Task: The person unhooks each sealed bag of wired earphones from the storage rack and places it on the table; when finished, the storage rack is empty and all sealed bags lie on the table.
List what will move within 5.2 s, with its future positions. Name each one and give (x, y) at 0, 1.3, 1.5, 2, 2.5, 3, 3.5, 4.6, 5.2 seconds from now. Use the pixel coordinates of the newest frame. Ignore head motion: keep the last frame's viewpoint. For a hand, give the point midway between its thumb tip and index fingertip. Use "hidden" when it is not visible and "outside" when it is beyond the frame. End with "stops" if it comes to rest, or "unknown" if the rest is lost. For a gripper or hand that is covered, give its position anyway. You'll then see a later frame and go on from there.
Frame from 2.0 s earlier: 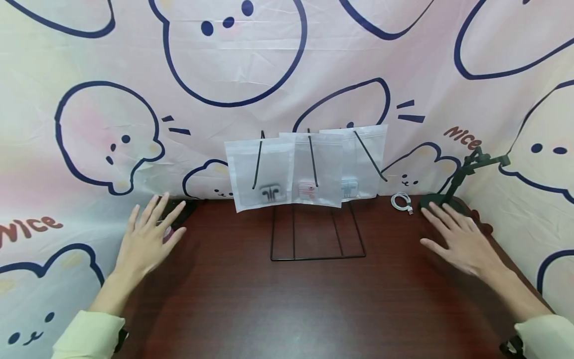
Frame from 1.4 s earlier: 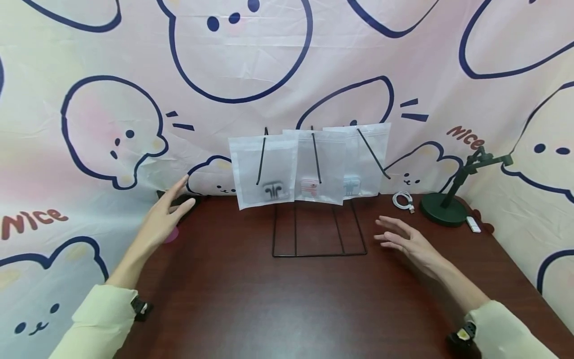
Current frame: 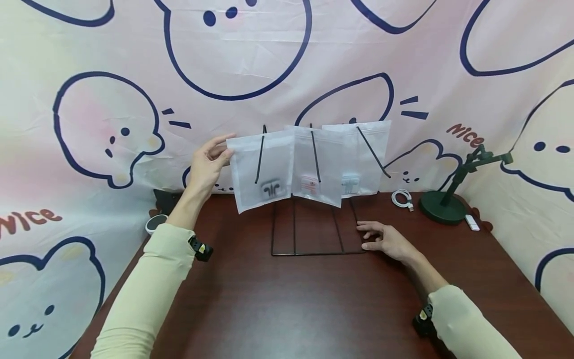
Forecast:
sealed bag with white earphones: (263, 170) (254, 207) (253, 214) (247, 226) (220, 233) (218, 232) (220, 234) (236, 242) (246, 241)
left hand: (228, 141) (214, 168) (212, 175) (194, 186) (167, 195) (163, 196) (173, 196) (193, 206) (197, 203)

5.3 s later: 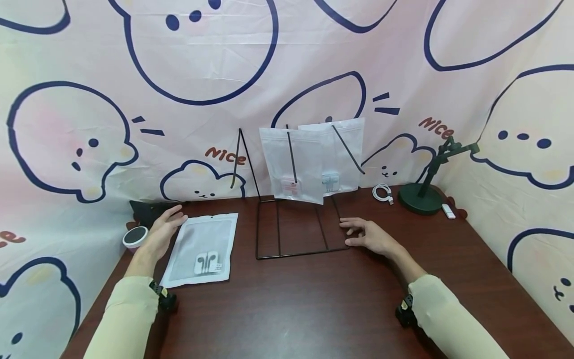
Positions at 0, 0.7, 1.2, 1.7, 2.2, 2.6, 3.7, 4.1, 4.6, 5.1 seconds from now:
sealed bag with pink earphones: (292, 166) (292, 166) (292, 166) (292, 166) (291, 177) (291, 183) (301, 229) (281, 243) (226, 236) (184, 235)
left hand: (177, 210) (206, 190) (237, 167) (252, 148) (260, 145) (264, 148) (269, 183) (251, 194) (193, 198) (147, 192)

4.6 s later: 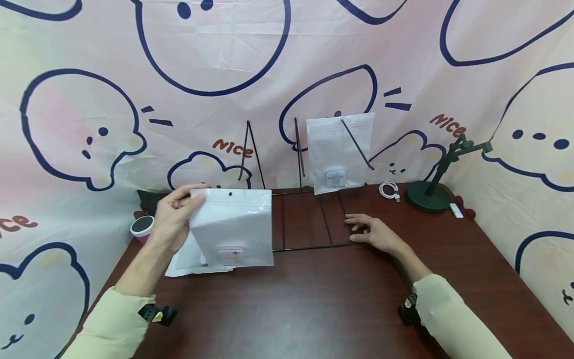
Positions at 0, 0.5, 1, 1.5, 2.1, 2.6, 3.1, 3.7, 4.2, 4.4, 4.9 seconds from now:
sealed bag with pink earphones: (233, 228) (193, 226) (193, 226) (200, 230) (201, 237) stops
left hand: (200, 190) (156, 183) (158, 179) (172, 182) (178, 198) (179, 195) (194, 179) (243, 202) (256, 222) (258, 226) (256, 234)

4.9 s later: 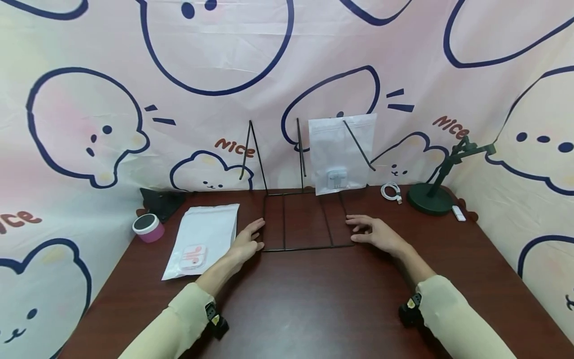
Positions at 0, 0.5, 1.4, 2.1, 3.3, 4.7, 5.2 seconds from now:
sealed bag with blue earphones: (342, 154) (342, 154) (342, 154) (343, 156) (369, 198) (409, 231) (401, 239)
right hand: (343, 228) (369, 153) (371, 128) (363, 128) (393, 158) (430, 185) (417, 197)

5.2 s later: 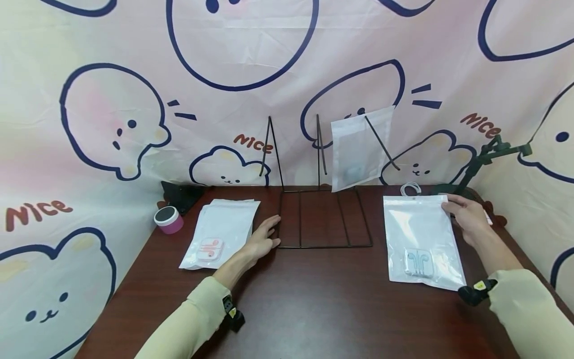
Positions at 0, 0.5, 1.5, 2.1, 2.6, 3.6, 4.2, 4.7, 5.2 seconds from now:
sealed bag with green earphones: (361, 149) (361, 149) (361, 149) (361, 149) (361, 149) (369, 156) (379, 183) (397, 208) (424, 223)
right hand: (441, 198) (431, 201) (429, 191) (415, 158) (393, 124) (387, 127) (405, 150) (426, 170) (454, 179)

